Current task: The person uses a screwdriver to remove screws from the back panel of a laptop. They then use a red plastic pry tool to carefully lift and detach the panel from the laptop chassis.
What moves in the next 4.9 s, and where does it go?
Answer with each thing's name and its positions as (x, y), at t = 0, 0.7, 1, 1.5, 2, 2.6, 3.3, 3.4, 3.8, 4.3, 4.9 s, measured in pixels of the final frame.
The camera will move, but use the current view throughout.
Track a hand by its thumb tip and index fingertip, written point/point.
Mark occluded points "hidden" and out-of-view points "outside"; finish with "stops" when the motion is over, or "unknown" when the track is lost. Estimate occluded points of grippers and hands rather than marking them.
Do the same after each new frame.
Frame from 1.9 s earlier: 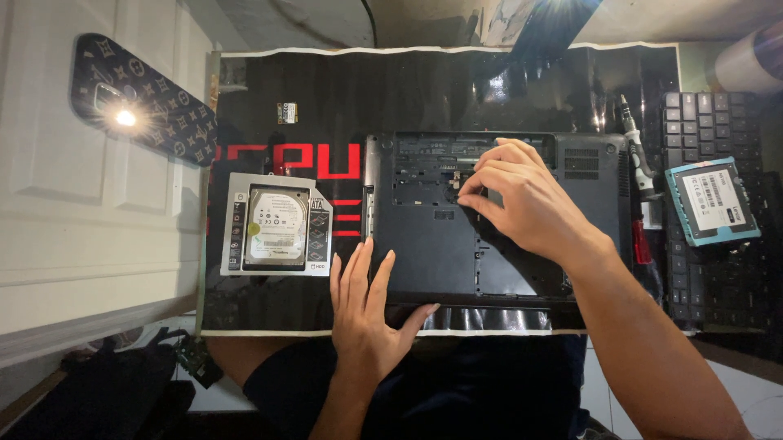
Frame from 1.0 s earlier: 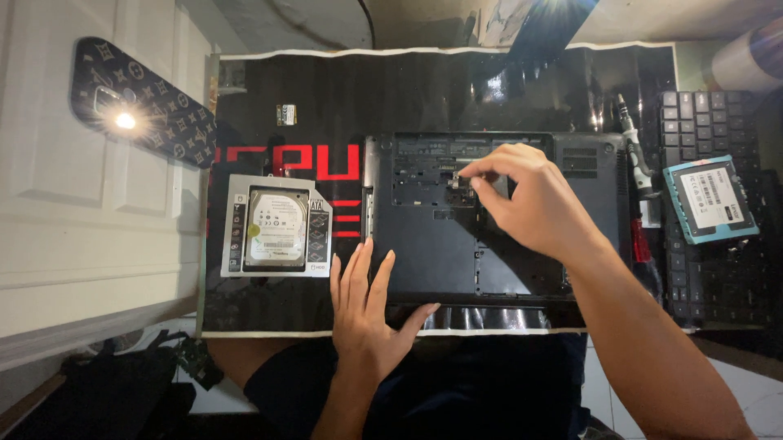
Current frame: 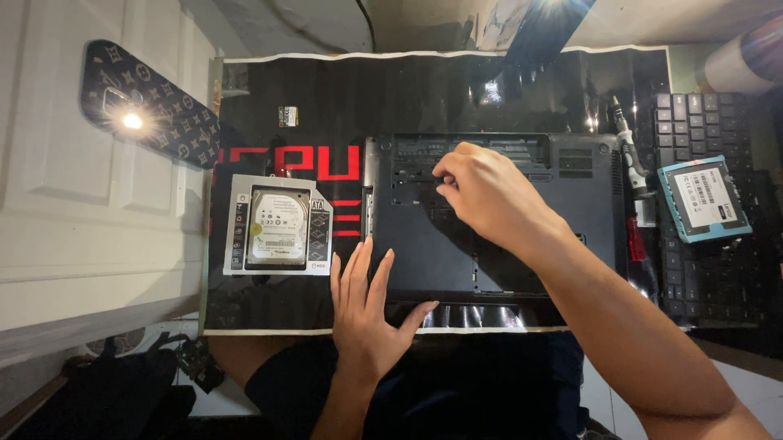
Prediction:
black laptop: (495, 219) (495, 219) (495, 219) (495, 219) (495, 219) (495, 219) (495, 219) (495, 219) (495, 219) (495, 223) (494, 266)
left hand: (435, 298)/(392, 254) (435, 298)/(392, 255) (436, 298)/(391, 255) (435, 300)/(392, 256) (435, 299)/(391, 255) (434, 302)/(393, 258) (461, 349)/(466, 316) (458, 346)/(464, 313) (470, 341)/(493, 310) (488, 349)/(506, 313) (423, 333)/(413, 295)
right hand: (442, 185)/(439, 179) (428, 171)/(442, 181) (419, 170)/(431, 175) (407, 175)/(417, 185) (452, 183)/(442, 162) (611, 227)/(612, 207) (633, 237)/(633, 233) (638, 242)/(638, 234) (610, 165)/(603, 168) (526, 140)/(553, 148) (569, 245)/(576, 265)

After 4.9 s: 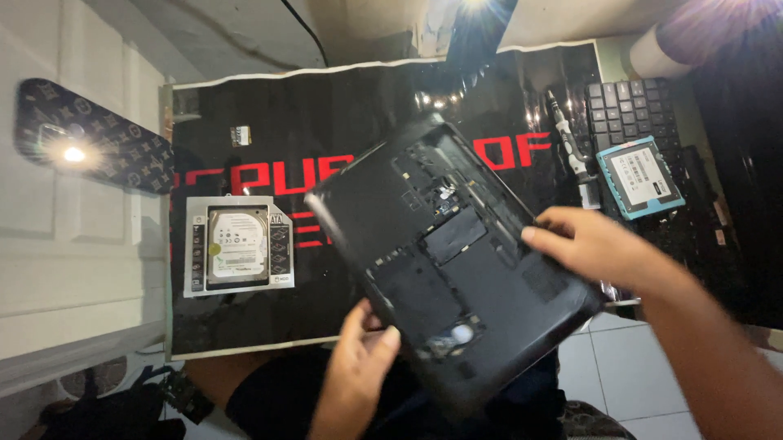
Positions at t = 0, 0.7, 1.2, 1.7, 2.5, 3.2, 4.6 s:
black laptop: (453, 263) (428, 238) (443, 210) (430, 206) (425, 197) stops
red-handled screwdriver: hidden hidden (443, 313) (434, 298) (560, 277) (632, 241) (613, 240)
left hand: (393, 336)/(381, 300) (375, 175)/(362, 180) (411, 127)/(397, 134) (421, 123)/(401, 131) (404, 267)/(364, 206) (379, 284)/(340, 235) (379, 281)/(341, 238)
right hand: (523, 235)/(532, 254) (458, 329)/(449, 325) (412, 321)/(394, 309) (408, 296)/(396, 310) (548, 298)/(542, 281) (629, 239)/(634, 240) (627, 247)/(672, 216)

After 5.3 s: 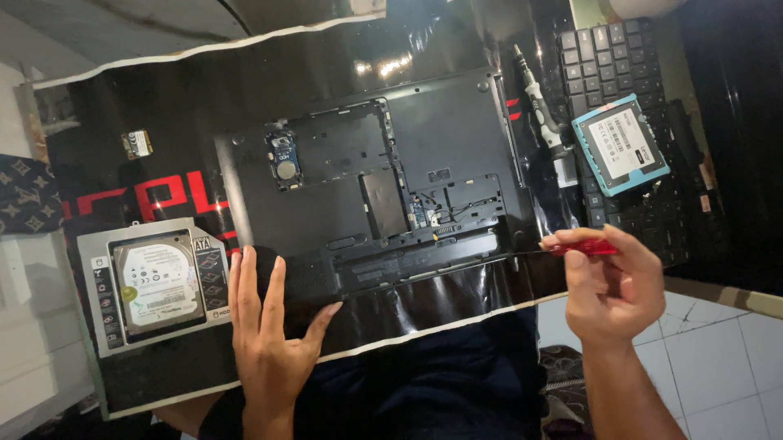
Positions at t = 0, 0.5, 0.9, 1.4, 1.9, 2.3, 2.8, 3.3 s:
red-handled screwdriver: (573, 248) (542, 251) (580, 206) (549, 205) (553, 208) (553, 208) hidden hidden
gray and white precision screwdriver: (541, 104) (541, 104) (541, 104) (541, 104) (538, 101) (670, 159) (558, 212) (548, 213)
right hand: (575, 251)/(604, 231) (550, 250)/(578, 231) (580, 203)/(605, 217) (543, 201)/(555, 202) (544, 124)/(561, 111) (672, 151)/(705, 128) (558, 218)/(602, 180) (546, 212)/(541, 188)

